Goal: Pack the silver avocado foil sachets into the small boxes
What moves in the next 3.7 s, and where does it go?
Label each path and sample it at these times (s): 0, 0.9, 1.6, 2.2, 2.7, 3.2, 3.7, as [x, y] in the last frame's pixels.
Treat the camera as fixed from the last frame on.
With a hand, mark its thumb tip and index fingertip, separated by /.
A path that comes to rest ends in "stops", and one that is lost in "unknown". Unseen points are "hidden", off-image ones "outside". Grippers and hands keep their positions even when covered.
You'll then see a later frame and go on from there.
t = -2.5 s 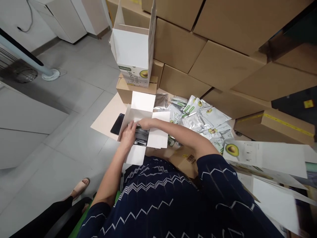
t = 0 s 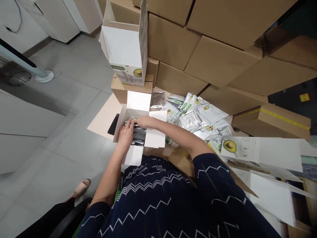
silver avocado foil sachet: hidden [169, 116] [135, 116] [139, 120] stops
right hand: [138, 124]/[138, 127] [166, 113]/[168, 110] [138, 109]/[137, 109] [141, 120]/[142, 119] unknown

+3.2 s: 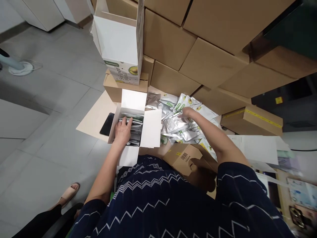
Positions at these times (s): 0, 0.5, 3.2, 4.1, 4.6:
small plain white box: [130, 128] [130, 128] [130, 128] [128, 136] [129, 133]
left hand: [128, 128]/[131, 119] [128, 128]/[131, 119] [126, 128]/[130, 116] [102, 157]/[112, 141] [111, 143]/[108, 143]

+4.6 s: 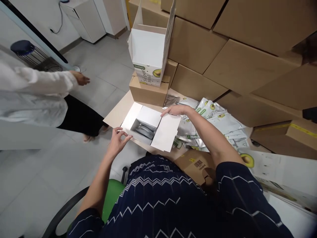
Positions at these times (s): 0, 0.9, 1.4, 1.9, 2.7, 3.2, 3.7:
small plain white box: [145, 130] [147, 126] [147, 127] [145, 125] [137, 107] [137, 107] [146, 106]
black smartphone: [128, 120] [128, 120] [128, 120] [130, 119] [116, 118] [112, 116] [160, 128]
left hand: [129, 136]/[127, 136] [138, 140]/[139, 133] [141, 140]/[141, 135] [130, 129]/[124, 119] [120, 127]/[109, 118] [115, 125]/[107, 123] [150, 137]/[150, 116]
right hand: [171, 114]/[162, 116] [155, 117]/[158, 112] [157, 133]/[141, 121] [150, 136]/[144, 120] [132, 114]/[139, 100] [140, 114]/[141, 102] [170, 135]/[165, 112]

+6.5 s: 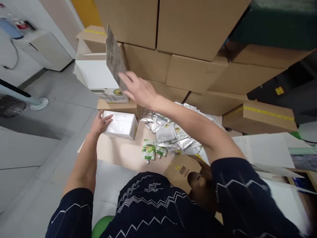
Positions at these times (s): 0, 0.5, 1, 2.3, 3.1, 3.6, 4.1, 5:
white avocado-printed box: [105, 77] [105, 78] hidden [119, 153] [122, 157] [130, 156] [127, 156] [129, 152]
silver avocado foil sachet: hidden hidden hidden hidden [167, 134] [181, 97] [120, 157] [126, 173]
right hand: [126, 96]/[120, 83] [109, 82]/[109, 81] unknown

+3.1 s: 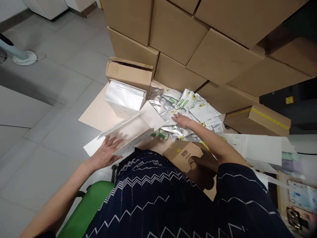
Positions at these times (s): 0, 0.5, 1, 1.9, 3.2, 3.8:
white avocado-printed box: [128, 132] [136, 133] [133, 132] [134, 129] [138, 126] [138, 126]
silver avocado foil sachet: [172, 119] [210, 80] [132, 130] [130, 147] [137, 144] [137, 144]
silver avocado foil sachet: hidden [178, 122] [178, 122] [178, 122] [176, 120] [177, 92]
left hand: [121, 156]/[128, 143] [137, 150]/[146, 140] [130, 159]/[134, 148] [127, 155]/[124, 140] [135, 148]/[136, 151] [135, 148]/[136, 151]
right hand: [178, 125]/[172, 119] [201, 97]/[194, 93] [140, 134]/[137, 134] [137, 156]/[134, 148] [180, 123]/[178, 120] [183, 93]/[175, 102]

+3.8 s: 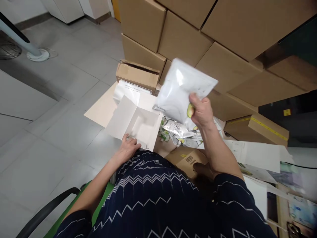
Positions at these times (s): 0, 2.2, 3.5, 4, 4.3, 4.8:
silver avocado foil sachet: [184, 91] [138, 137] hidden hidden hidden hidden
silver avocado foil sachet: hidden hidden [176, 121] [176, 121] [176, 118] [178, 110]
left hand: [137, 145]/[137, 149] [138, 145]/[142, 139] [134, 138]/[139, 130] [136, 137]/[139, 133] [137, 137]/[139, 133] [139, 137]/[140, 134]

